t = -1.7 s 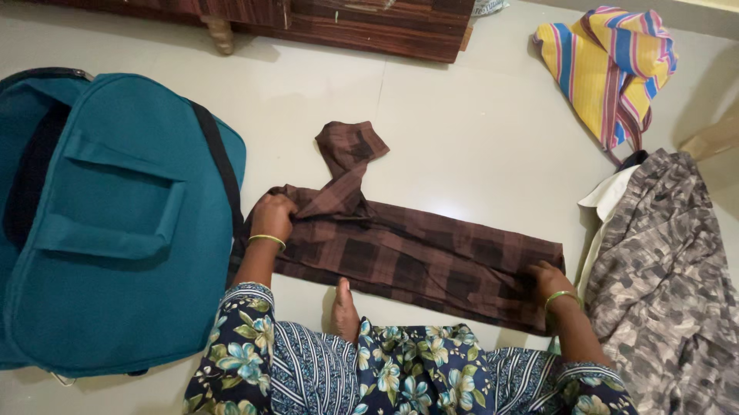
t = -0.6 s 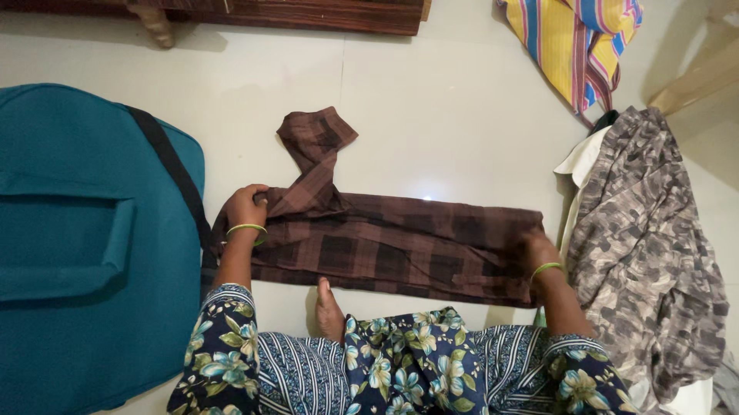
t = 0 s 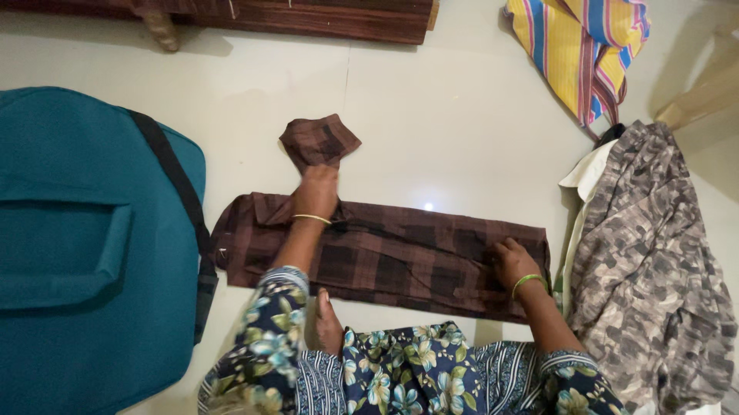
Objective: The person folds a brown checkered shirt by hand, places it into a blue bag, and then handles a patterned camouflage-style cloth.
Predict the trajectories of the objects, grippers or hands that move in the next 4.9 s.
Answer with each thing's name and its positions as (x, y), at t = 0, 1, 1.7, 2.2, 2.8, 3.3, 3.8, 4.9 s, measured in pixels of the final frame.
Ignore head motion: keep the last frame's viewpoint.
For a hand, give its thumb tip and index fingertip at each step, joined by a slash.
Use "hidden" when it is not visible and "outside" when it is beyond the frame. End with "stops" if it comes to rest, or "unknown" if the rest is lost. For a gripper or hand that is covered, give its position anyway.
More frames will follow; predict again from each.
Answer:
brown checkered shirt: (381, 254) (386, 254) (386, 253) (364, 262) (389, 263) stops
left hand: (335, 178)/(335, 177) (325, 168)/(321, 167) (332, 252)/(349, 249) (342, 229)/(338, 215) (363, 255)/(368, 244) (376, 260)/(384, 252) (364, 246)/(360, 239) (379, 257)/(375, 249)
right hand: (498, 261)/(492, 250) (476, 257)/(469, 241) (379, 210)/(374, 218) (382, 241)/(369, 219) (375, 314)/(362, 298) (408, 287)/(419, 259) (421, 276)/(423, 265) (424, 275)/(419, 258)

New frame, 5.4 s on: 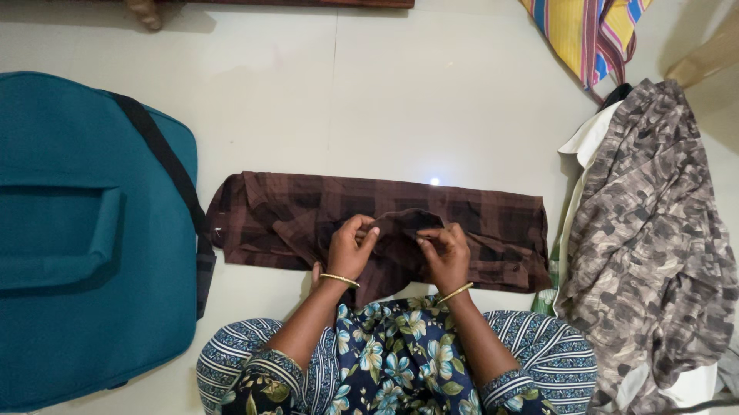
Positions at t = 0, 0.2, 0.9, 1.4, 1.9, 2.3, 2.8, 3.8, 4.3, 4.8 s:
left hand: (377, 229)/(373, 225) (379, 231)/(375, 229) (383, 239)/(376, 237) (392, 243)/(390, 237) (393, 245)/(393, 240) (401, 257)/(394, 247) (399, 258)/(390, 248) (397, 256)/(390, 244) (397, 252)/(388, 248) (392, 252)/(387, 248)
right hand: (421, 240)/(422, 235) (421, 239)/(430, 235) (414, 244)/(422, 244) (408, 247)/(410, 243) (408, 247)/(410, 242) (406, 250)/(408, 247) (400, 252)/(398, 238) (404, 251)/(407, 249) stops

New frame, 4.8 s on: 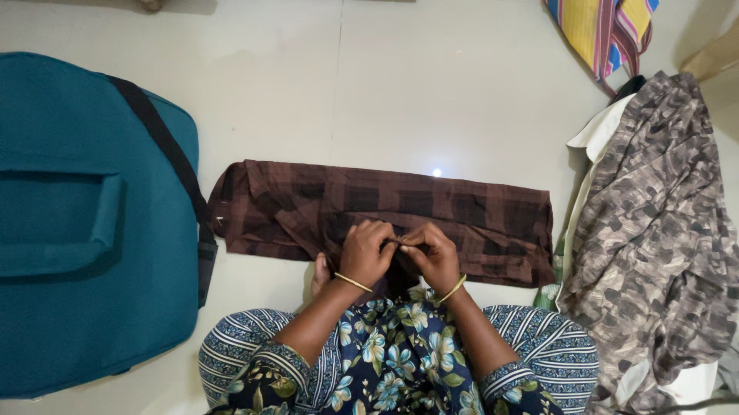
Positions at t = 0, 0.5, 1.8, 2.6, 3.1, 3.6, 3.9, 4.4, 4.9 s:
left hand: (394, 244)/(389, 240) (389, 239)/(390, 231) (390, 232)/(392, 212) (389, 233)/(393, 222) (389, 230)/(390, 217) (407, 250)/(410, 231) (406, 253)/(419, 244) (292, 208)/(310, 186) (284, 199)/(286, 187)
right hand: (404, 248)/(408, 246) (401, 252)/(408, 249) (410, 245)/(419, 234) (393, 264)/(402, 245) (426, 230)/(438, 228) (426, 231)/(431, 213) (426, 234)/(434, 214) (498, 223)/(500, 219) (564, 221)/(569, 220)

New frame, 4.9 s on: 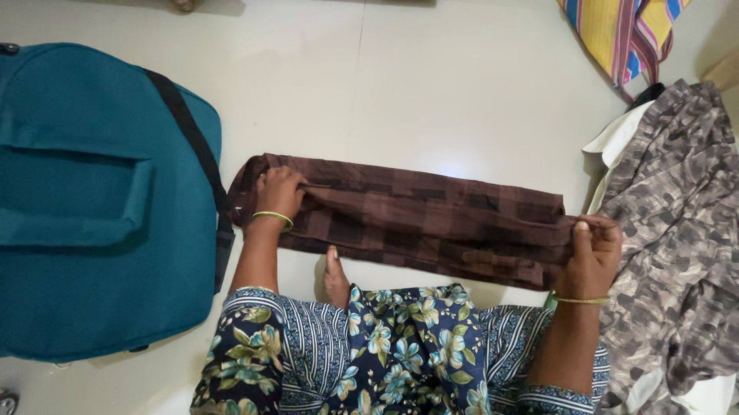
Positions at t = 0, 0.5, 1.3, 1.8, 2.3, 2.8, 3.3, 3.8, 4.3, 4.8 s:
left hand: (301, 194)/(303, 182) (283, 182)/(291, 186) (338, 212)/(336, 200) (298, 192)/(299, 183) (305, 163)/(306, 159) (356, 198)/(345, 187) (369, 224)/(373, 218) (366, 228)/(376, 224) (381, 214)/(377, 186) (306, 174)/(301, 152)
right hand: (582, 223)/(587, 222) (492, 344)/(485, 342) (472, 298)/(465, 297) (577, 213)/(588, 210) (560, 201)/(568, 198) (534, 215)/(554, 202) (552, 207)/(572, 195) (543, 225)/(550, 218) (478, 205)/(494, 182) (481, 205)/(500, 181)

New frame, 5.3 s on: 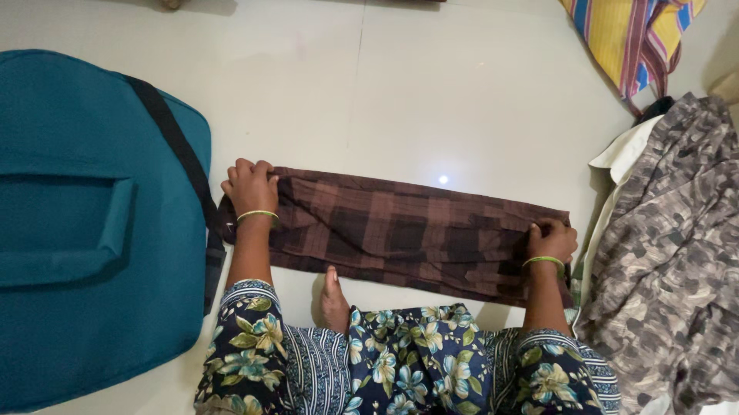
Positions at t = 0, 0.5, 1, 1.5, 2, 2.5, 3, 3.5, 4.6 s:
left hand: (277, 181)/(272, 172) (283, 176)/(276, 171) (282, 170)/(275, 165) (327, 167)/(321, 168) (371, 218)/(368, 188) (352, 208)/(346, 177) (370, 212)/(354, 177) (391, 252)/(382, 212) (391, 251)/(382, 210)
right hand: (532, 228)/(543, 224) (546, 221)/(552, 222) (546, 220)/(553, 221) (533, 213)/(538, 206) (487, 220)/(510, 195) (543, 220)/(566, 202) (540, 215)/(572, 202) (567, 223)/(585, 206) (538, 219)/(569, 201)

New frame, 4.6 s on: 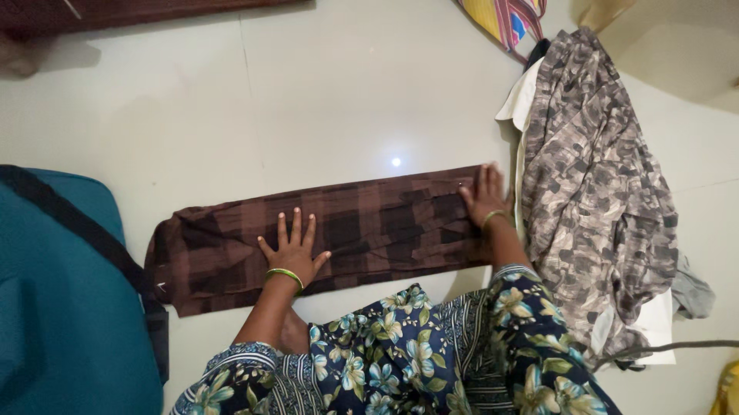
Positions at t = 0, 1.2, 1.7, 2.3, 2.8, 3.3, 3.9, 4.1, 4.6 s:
brown checkered shirt: (333, 237) (329, 239) (327, 239) (330, 237) (298, 238) (285, 240) stops
left hand: (330, 253)/(312, 215) (273, 245)/(277, 238) (280, 241)/(282, 235) (293, 232)/(295, 225) (339, 212)/(350, 200) (315, 208)/(325, 203) (326, 222)/(317, 217) (320, 225)/(309, 222) (359, 219)/(345, 191)
right hand: (463, 187)/(485, 164) (468, 203)/(482, 207) (468, 202)/(474, 195) (471, 198)/(484, 188) (379, 205)/(391, 192) (325, 239)/(329, 210) (374, 224)/(375, 196) (367, 228)/(368, 198) (371, 210)/(375, 183)

